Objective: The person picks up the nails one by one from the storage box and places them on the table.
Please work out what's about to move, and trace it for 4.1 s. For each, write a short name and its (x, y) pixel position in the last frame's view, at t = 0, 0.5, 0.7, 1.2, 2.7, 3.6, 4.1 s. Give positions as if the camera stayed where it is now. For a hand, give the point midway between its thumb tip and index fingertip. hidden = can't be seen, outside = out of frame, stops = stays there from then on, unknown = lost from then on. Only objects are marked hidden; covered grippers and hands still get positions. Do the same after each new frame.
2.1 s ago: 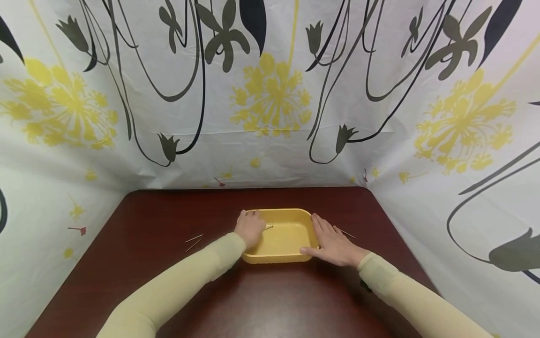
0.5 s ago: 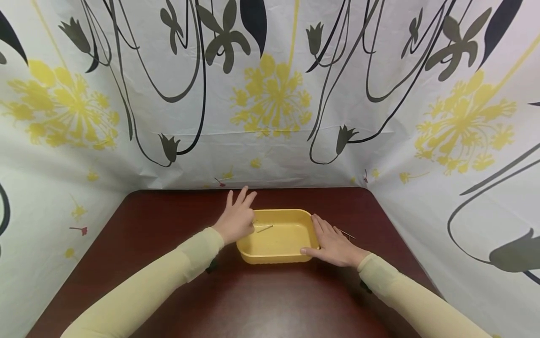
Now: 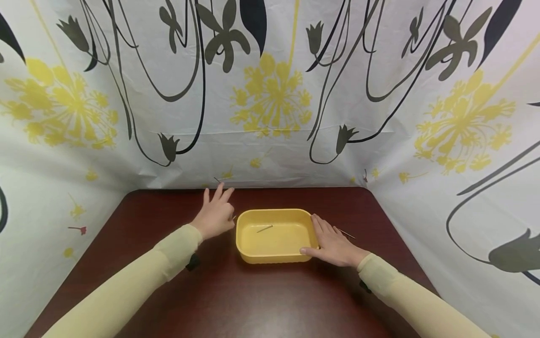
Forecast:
thin metal nail: (235, 218) (213, 224) (209, 227) hidden hidden hidden hidden
left hand: (233, 224) (214, 231) (211, 234) (210, 242) (216, 223) (235, 208) (253, 207)

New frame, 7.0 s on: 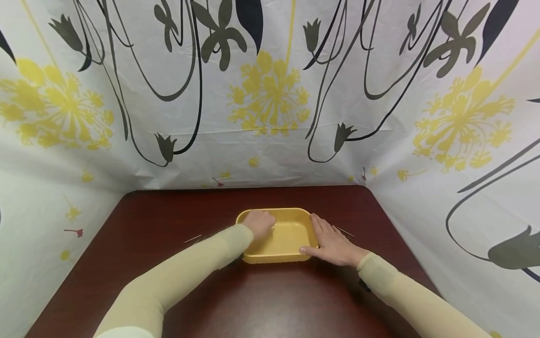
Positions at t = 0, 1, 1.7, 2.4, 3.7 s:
thin metal nail: hidden (274, 224) (263, 223) hidden (195, 231)
left hand: (270, 227) (271, 226) (259, 227) (230, 224) (193, 237)

